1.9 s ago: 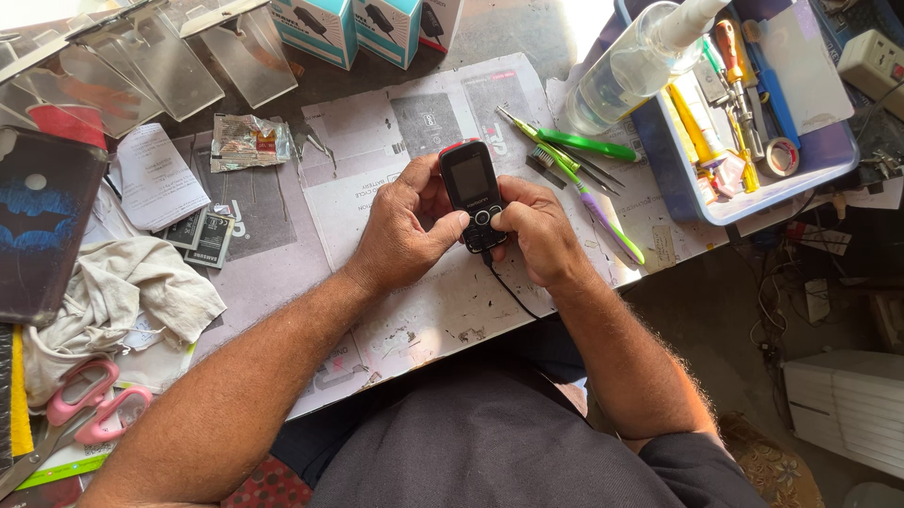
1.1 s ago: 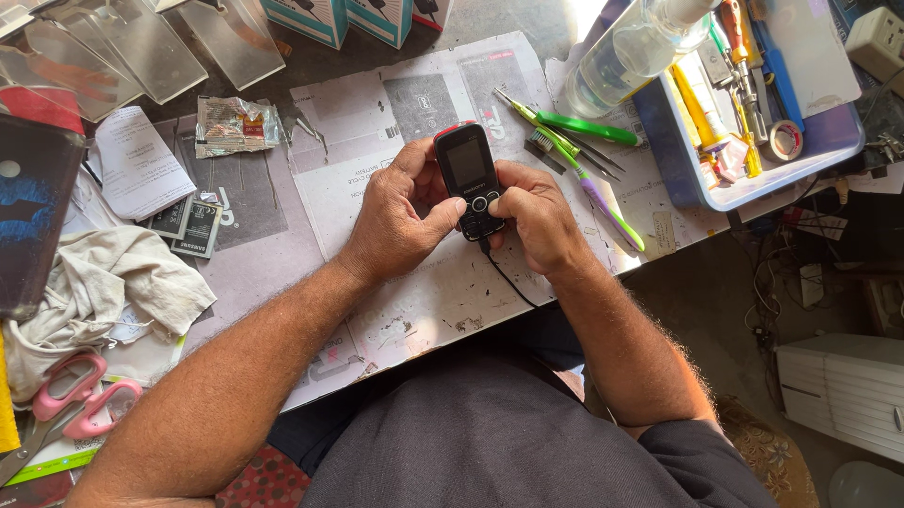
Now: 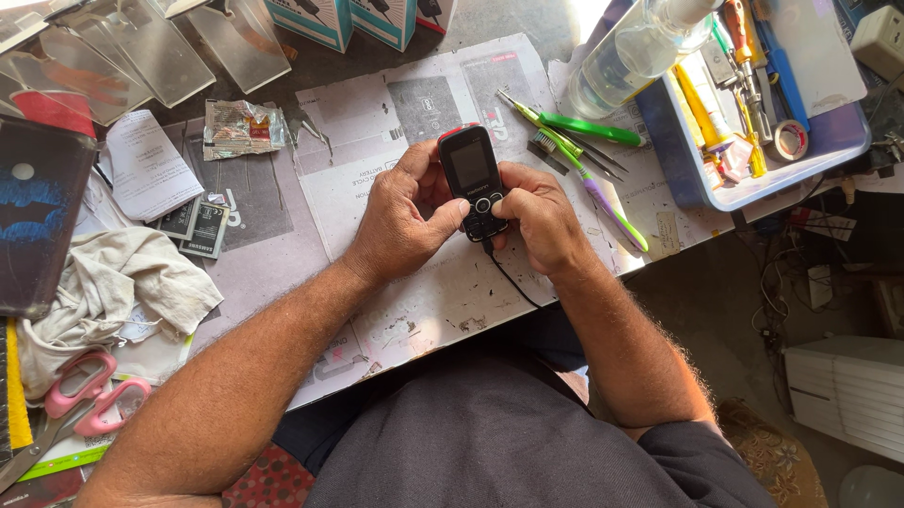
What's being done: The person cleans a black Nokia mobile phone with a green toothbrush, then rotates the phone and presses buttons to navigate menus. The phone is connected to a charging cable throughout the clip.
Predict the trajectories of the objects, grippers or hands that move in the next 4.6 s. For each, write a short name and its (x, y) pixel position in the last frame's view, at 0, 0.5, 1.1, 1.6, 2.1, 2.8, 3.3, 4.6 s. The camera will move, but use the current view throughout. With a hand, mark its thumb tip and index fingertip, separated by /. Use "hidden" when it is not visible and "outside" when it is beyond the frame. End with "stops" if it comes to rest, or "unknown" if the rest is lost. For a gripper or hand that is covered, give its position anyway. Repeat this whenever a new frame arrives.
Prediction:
black and red keypad phone: (473, 182) (474, 182) (473, 181) (473, 182) (475, 184) (474, 187) (476, 188) (493, 205)
left hand: (461, 208)/(461, 145) (461, 208)/(462, 145) (459, 208)/(460, 148) (460, 207)/(461, 147) (462, 210)/(462, 148) (460, 210)/(464, 146) (459, 213)/(460, 137) (476, 222)/(467, 155)
right hand: (502, 207)/(472, 194) (502, 206)/(472, 195) (503, 209)/(472, 193) (504, 211)/(473, 194) (502, 212)/(471, 193) (496, 211)/(470, 192) (496, 212)/(469, 195) (503, 231)/(494, 204)

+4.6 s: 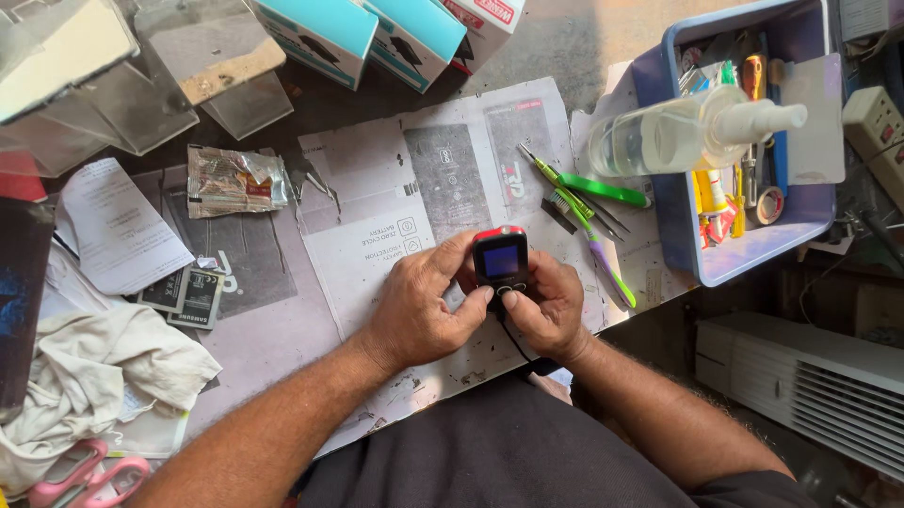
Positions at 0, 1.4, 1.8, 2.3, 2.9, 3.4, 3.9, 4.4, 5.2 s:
black and red keypad phone: (503, 271) (555, 258) (568, 247) (476, 190) (479, 194) (490, 187) (484, 190) stops
left hand: (485, 290)/(483, 224) (530, 284)/(546, 221) (547, 263)/(560, 211) (458, 214)/(466, 151) (456, 217)/(473, 165) (471, 204)/(489, 151) (464, 215)/(484, 152) (462, 215)/(477, 147) (462, 216)/(477, 150)
right hand: (509, 294)/(502, 263) (557, 284)/(557, 257) (569, 269)/(565, 248) (486, 222)/(474, 196) (484, 229)/(470, 193) (493, 221)/(476, 182) (489, 226)/(472, 184) stops

